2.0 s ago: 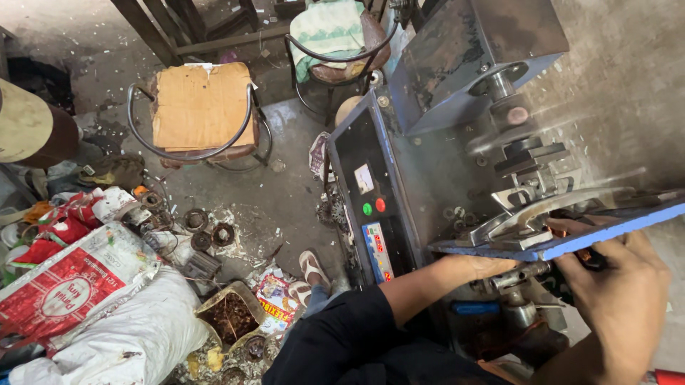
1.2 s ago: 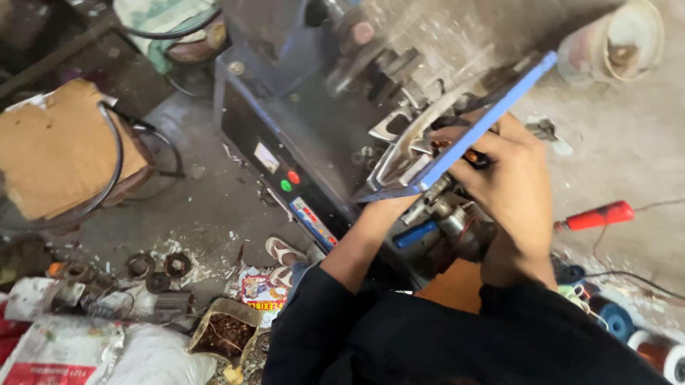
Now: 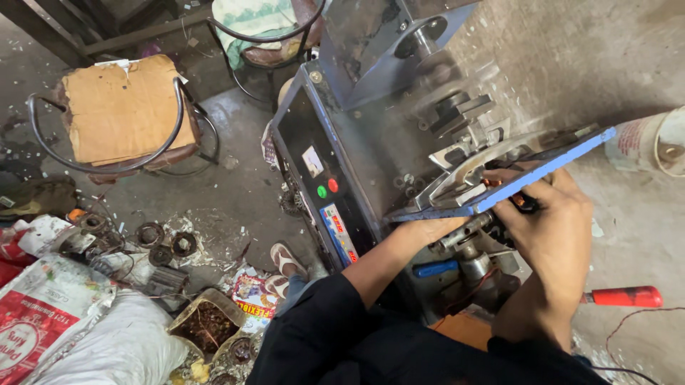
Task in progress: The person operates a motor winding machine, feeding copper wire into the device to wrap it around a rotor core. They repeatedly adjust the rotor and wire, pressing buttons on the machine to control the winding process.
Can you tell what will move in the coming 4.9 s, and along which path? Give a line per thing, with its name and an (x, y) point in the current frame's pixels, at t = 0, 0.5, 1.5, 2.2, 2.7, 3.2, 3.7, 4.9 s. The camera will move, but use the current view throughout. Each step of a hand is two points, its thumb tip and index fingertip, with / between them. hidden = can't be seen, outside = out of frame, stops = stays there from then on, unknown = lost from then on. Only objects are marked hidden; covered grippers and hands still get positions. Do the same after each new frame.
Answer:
rotor core with copper windings and steel shaft: (512, 205) (518, 208) (526, 196) (528, 196) (534, 190) (515, 195) (525, 209) (541, 245)
perforated metal winding arm with counterweight: (444, 88) (444, 88) (444, 88) (461, 83) (484, 78) (459, 90) stops
left hand: (450, 182)/(468, 176) (471, 191)/(485, 188) (425, 255)/(442, 248) (538, 46)/(517, 48) (422, 73)/(429, 100) (494, 220)/(491, 196) (505, 232)/(494, 188) (524, 256)/(543, 199)
right hand: (491, 199)/(494, 168) (494, 198)/(497, 170) (498, 193)/(504, 164) (507, 194)/(510, 168) (514, 186)/(514, 160) (508, 184)/(512, 161) (521, 207)/(537, 180) (546, 243)/(559, 236)

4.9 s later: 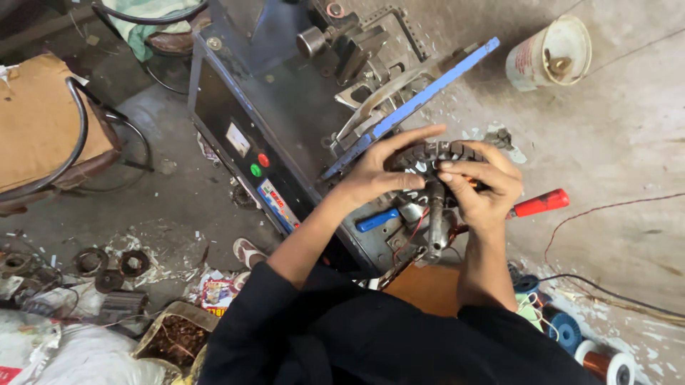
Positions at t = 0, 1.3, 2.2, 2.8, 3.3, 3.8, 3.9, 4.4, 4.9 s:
rotor core with copper windings and steel shaft: (437, 173) (417, 153) (402, 165) (409, 154) (422, 159) (429, 161) (430, 159) (428, 168) (421, 162)
left hand: (421, 186)/(433, 132) (373, 139)/(392, 127) (273, 226)/(268, 194) (329, 217)/(339, 209) (389, 163)/(398, 154) (383, 149)/(401, 143) (383, 149)/(402, 142) (393, 149)/(412, 141) (398, 153)/(412, 148)
right hand: (441, 171)/(449, 161) (392, 133)/(390, 113) (380, 143)/(382, 122) (393, 140)/(393, 123) (393, 138)/(391, 117) (392, 138)/(392, 114) (393, 136)/(394, 115) (386, 144)/(385, 123) (382, 148)/(383, 128)

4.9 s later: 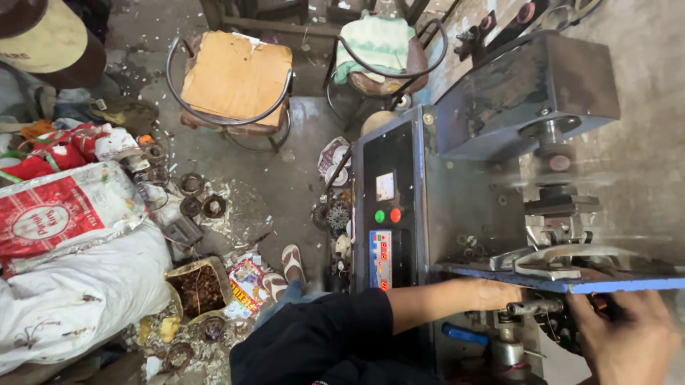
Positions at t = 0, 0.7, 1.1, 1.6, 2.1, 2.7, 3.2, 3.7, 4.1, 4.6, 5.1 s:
rotor core with copper windings and steel shaft: (573, 315) (576, 313) (581, 313) (581, 315) (580, 306) (578, 310) (580, 310) (573, 312) (583, 306) (582, 311) (575, 313)
left hand: (533, 282)/(547, 288) (532, 281)/(553, 285) (524, 284)/(555, 277) (528, 294)/(540, 286) (519, 259)/(535, 257) (528, 266)/(544, 264) (533, 273)/(552, 268) (522, 285)/(527, 275) (525, 264)/(539, 261) (527, 267)/(541, 263) (529, 283)/(554, 278)
right hand: (571, 287)/(586, 272) (581, 287)/(594, 271) (582, 286)/(599, 264) (590, 284)/(604, 264) (592, 280)/(610, 261) (586, 278)/(602, 259) (581, 283)/(594, 263) (580, 282)/(592, 262) (585, 281)/(603, 262) (587, 284)/(602, 266) (579, 288)/(596, 269)

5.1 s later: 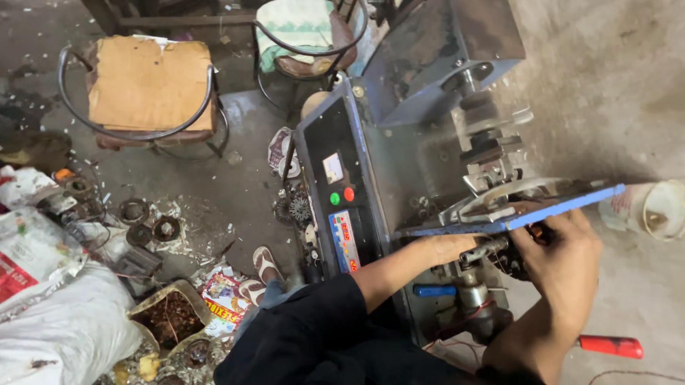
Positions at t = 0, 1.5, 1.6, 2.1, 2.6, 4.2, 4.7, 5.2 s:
rotor core with copper windings and steel shaft: (519, 246) (523, 242) (522, 244) (517, 241) (515, 241) hidden hidden (515, 263)
left hand: (478, 230)/(498, 219) (501, 226)/(509, 218) (503, 227)/(510, 218) (498, 222)/(508, 215) (496, 220)/(501, 212) (482, 233)/(491, 227) (480, 237)/(488, 231) (488, 260)/(495, 247)

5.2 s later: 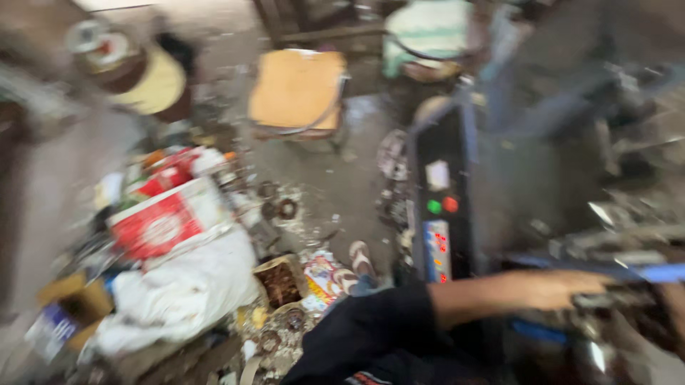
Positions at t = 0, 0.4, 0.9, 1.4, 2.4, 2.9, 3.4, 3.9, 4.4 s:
rotor core with copper windings and steel shaft: (648, 305) (676, 261) (678, 258) (680, 257) (658, 259) (660, 252) outside (670, 292) (650, 286)
perforated metal winding arm with counterweight: (601, 120) (601, 120) (601, 120) (583, 114) (568, 102) stops
left hand: (608, 292)/(623, 276) (536, 289)/(551, 281) (512, 143)/(516, 135) (550, 141)/(558, 126) (575, 280)/(591, 243) (605, 279)/(604, 218) (653, 305)/(662, 252) (629, 302)/(647, 259) (618, 292)/(642, 253)
right hand: (616, 237)/(631, 209) (648, 239)/(667, 215) (653, 239)/(667, 217) (655, 241)/(672, 219) (659, 239)/(678, 214) (664, 236)/outside outside (648, 287)/outside (639, 277)/outside

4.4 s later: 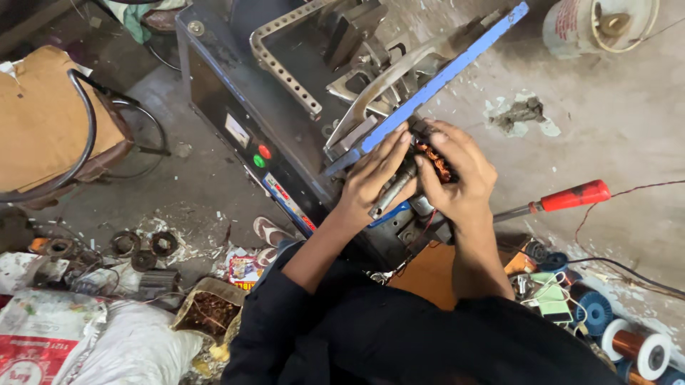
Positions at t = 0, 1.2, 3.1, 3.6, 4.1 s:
rotor core with copper windings and steel shaft: (424, 158) (430, 149) hidden hidden (418, 144)
left hand: (414, 173)/(404, 135) (388, 119)/(396, 106) (276, 179)/(277, 168) (364, 203)/(381, 200) (388, 148)/(401, 139)
right hand: (418, 154)/(440, 131) (407, 134)/(411, 114) unknown

